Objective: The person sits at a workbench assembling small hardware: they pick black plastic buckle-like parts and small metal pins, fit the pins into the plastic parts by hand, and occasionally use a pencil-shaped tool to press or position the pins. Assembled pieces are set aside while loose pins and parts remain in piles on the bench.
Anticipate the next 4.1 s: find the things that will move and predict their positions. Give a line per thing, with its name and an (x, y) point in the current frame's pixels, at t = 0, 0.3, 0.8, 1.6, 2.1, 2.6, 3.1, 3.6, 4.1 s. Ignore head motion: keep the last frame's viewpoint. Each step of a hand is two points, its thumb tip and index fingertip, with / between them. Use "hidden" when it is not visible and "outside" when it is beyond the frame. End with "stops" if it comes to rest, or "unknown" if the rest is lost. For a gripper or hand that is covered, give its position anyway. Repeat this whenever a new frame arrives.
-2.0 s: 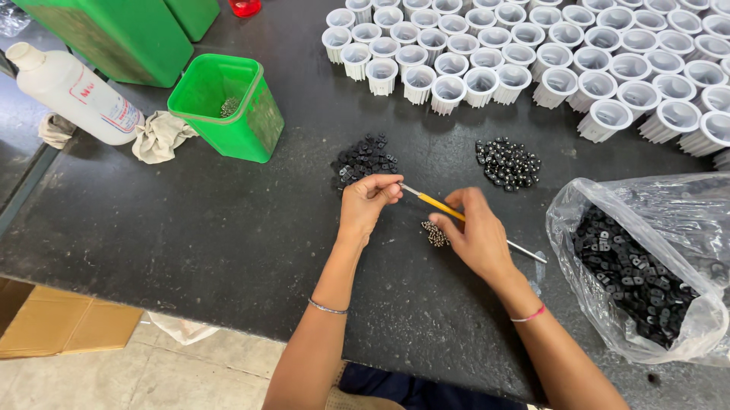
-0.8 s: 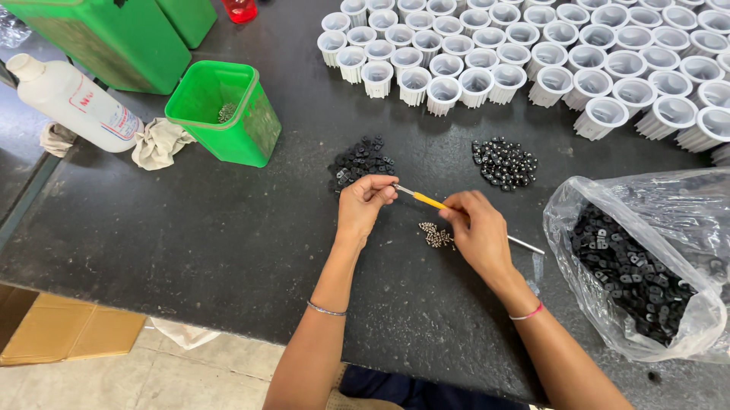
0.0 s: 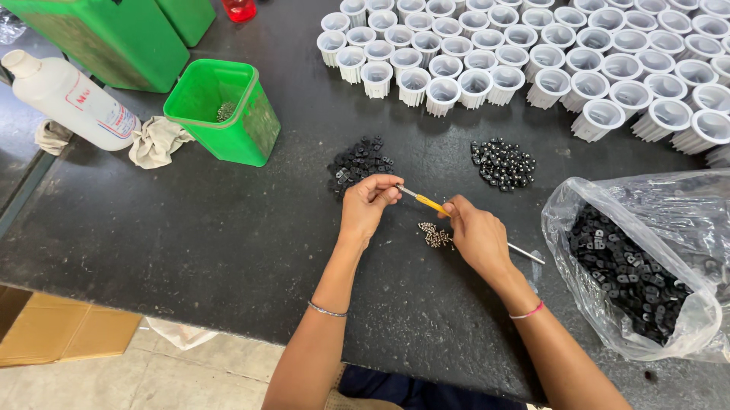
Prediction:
yellow pencil-shaped tool: (469, 223) (483, 216) (494, 205) (496, 211) (496, 216) (488, 217) (478, 208) stops
small black plastic buckle part: hidden hidden hidden hidden hidden hidden (377, 173) (435, 194) (423, 189)
left hand: (396, 190)/(400, 180) (397, 192)/(401, 177) (407, 189)/(398, 167) (394, 189)/(400, 165) (345, 176)/(346, 169) (370, 195)/(372, 188) (375, 175)/(373, 170) (435, 196)/(436, 193) (420, 192)/(422, 190)
right hand: (450, 207)/(447, 210) (461, 198)/(466, 185) (488, 181)/(489, 175) (476, 204)/(482, 184) (482, 206)/(482, 193) (473, 206)/(473, 195) (456, 244)/(449, 228) (439, 219)/(439, 209) (446, 210)/(443, 199)

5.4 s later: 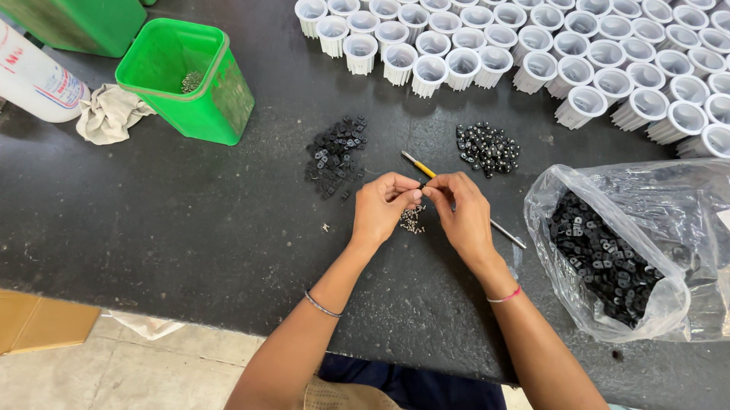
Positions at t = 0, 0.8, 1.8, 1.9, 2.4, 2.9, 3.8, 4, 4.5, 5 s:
small black plastic buckle part: hidden hidden hidden hidden hidden hidden hidden hidden (402, 181) (418, 190)
left hand: (417, 191)/(416, 186) (423, 188)/(421, 178) (417, 188)/(418, 183) (421, 188)/(420, 185) (424, 196)/(422, 193) (424, 189)/(423, 181) (352, 194)/(345, 189) (355, 196)/(348, 192) (399, 185)/(400, 174) (414, 195)/(412, 190)
right hand: (429, 189)/(435, 184) (436, 184)/(433, 176) (441, 184)/(439, 177) (437, 187)/(437, 182) (436, 193)/(438, 182) (437, 187)/(435, 182) (451, 182)/(447, 173) (427, 197)/(424, 187) (425, 200)/(424, 195) (425, 192)/(432, 187)

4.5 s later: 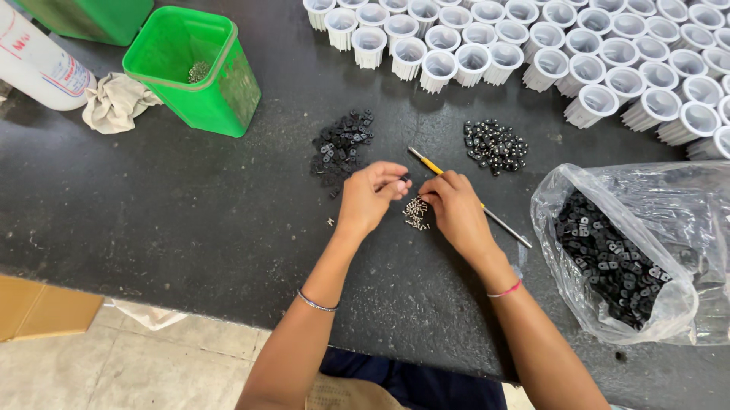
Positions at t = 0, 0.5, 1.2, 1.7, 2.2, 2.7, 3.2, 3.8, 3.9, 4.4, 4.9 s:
small black plastic buckle part: (405, 178) (421, 187) (429, 188) (434, 186) (437, 178) (397, 158) (423, 166) (438, 181) (437, 181) (435, 192) (436, 189)
left hand: (402, 181)/(404, 170) (417, 192)/(415, 187) (423, 194)/(422, 190) (427, 192)/(427, 186) (431, 185)/(430, 177) (396, 162)/(396, 158) (416, 171)/(420, 165) (433, 186)/(430, 185) (431, 187)/(428, 186) (431, 195)/(427, 194) (434, 197)/(430, 191)
right hand: (427, 197)/(426, 192) (428, 189)/(435, 184) (434, 191)/(431, 182) (440, 187)/(435, 180) (441, 179)/(437, 172) (421, 195)/(419, 188) (445, 178)/(443, 170) (444, 185)/(446, 179) (442, 187)/(446, 181) (441, 195)/(436, 184) (442, 192)/(440, 185)

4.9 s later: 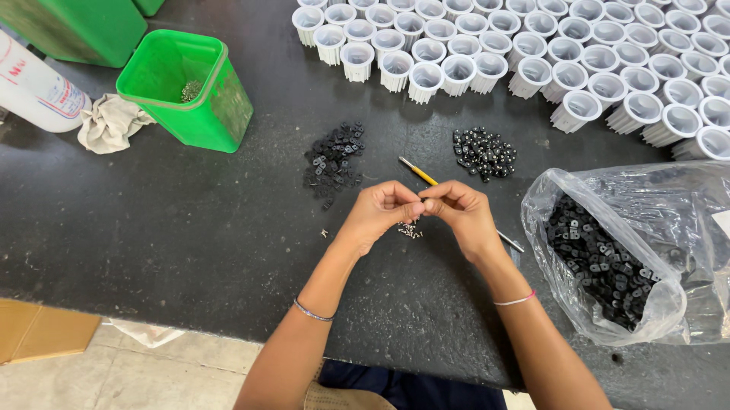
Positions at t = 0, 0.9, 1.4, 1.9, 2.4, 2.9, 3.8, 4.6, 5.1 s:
yellow pencil-shaped tool: (461, 204) (458, 215) (453, 220) (455, 221) (450, 219) (452, 216) (449, 212) stops
small black plastic buckle part: (422, 200) (380, 175) stops
left hand: (420, 209)/(416, 203) (375, 175)/(383, 168) (375, 173)/(381, 167) (377, 175)/(381, 168) stops
right hand: (428, 203)/(425, 196) (435, 200)/(441, 192) (426, 208)/(430, 197) (427, 208)/(430, 197) (426, 208)/(431, 199) (431, 205)/(433, 201) (430, 202)/(433, 199) (424, 206)/(437, 198) (430, 203)/(442, 193)

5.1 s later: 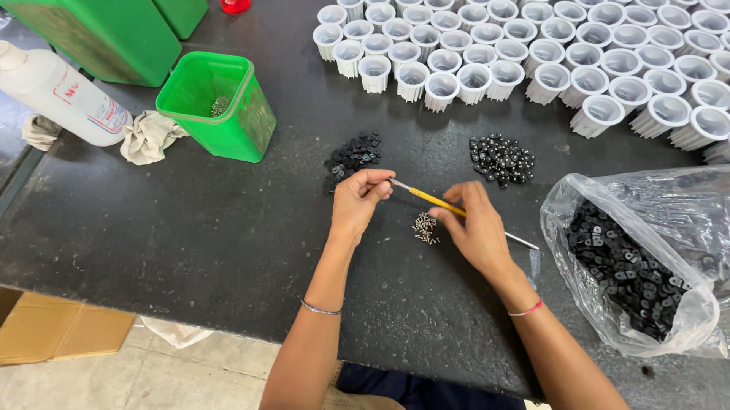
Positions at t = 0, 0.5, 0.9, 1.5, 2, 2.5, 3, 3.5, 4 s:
yellow pencil-shaped tool: (463, 213) (462, 213) (463, 213) (481, 210) stops
small black plastic buckle part: (389, 180) (388, 179) (388, 180) (388, 181) (430, 209) hidden hidden hidden hidden
small black plastic buckle part: hidden hidden hidden hidden hidden hidden (338, 173) (348, 171) (413, 192)
left hand: (388, 185)/(392, 174) (388, 184)/(391, 173) (387, 185)/(390, 174) (385, 183)/(392, 175) (424, 203)/(420, 188) (329, 162)/(328, 157) (335, 172)/(331, 169) (343, 167)/(340, 167) (410, 194)/(413, 186)
right hand: (440, 207)/(452, 197) (439, 209)/(450, 199) (445, 207)/(447, 198) (459, 196)/(461, 189) (434, 210)/(434, 201) (482, 183)/(485, 170) (456, 194)/(453, 185) (441, 219)/(438, 211) (435, 221)/(433, 215)

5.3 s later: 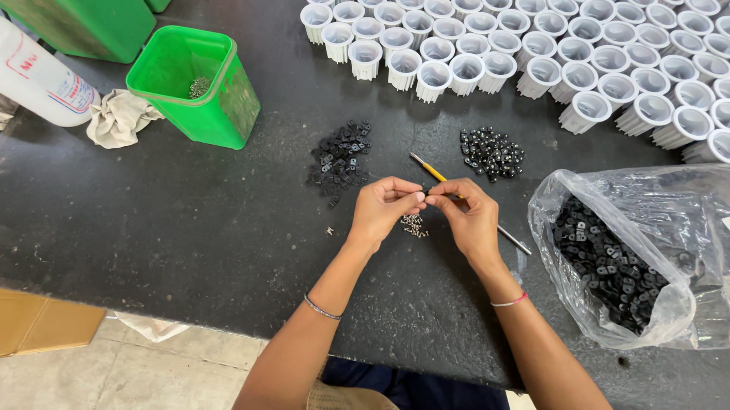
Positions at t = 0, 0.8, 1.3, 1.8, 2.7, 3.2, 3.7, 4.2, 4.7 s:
small black plastic buckle part: (425, 194) (430, 198) (396, 171) (413, 185) (427, 196) (444, 180) hidden hidden hidden
left hand: (419, 195)/(419, 189) (425, 200)/(425, 195) (390, 169)/(390, 166) (408, 188)/(409, 180) (422, 200)/(421, 197) (417, 191)/(415, 174) (325, 158)/(324, 151) (357, 176)/(353, 169) (373, 170)/(364, 170)
right hand: (432, 198)/(435, 192) (434, 198)/(435, 194) (417, 210)/(414, 200) (434, 192)/(434, 184) (433, 199)/(434, 189) (454, 181)/(453, 172) (480, 179)/(479, 169) (452, 200)/(445, 189) (419, 216)/(415, 205)

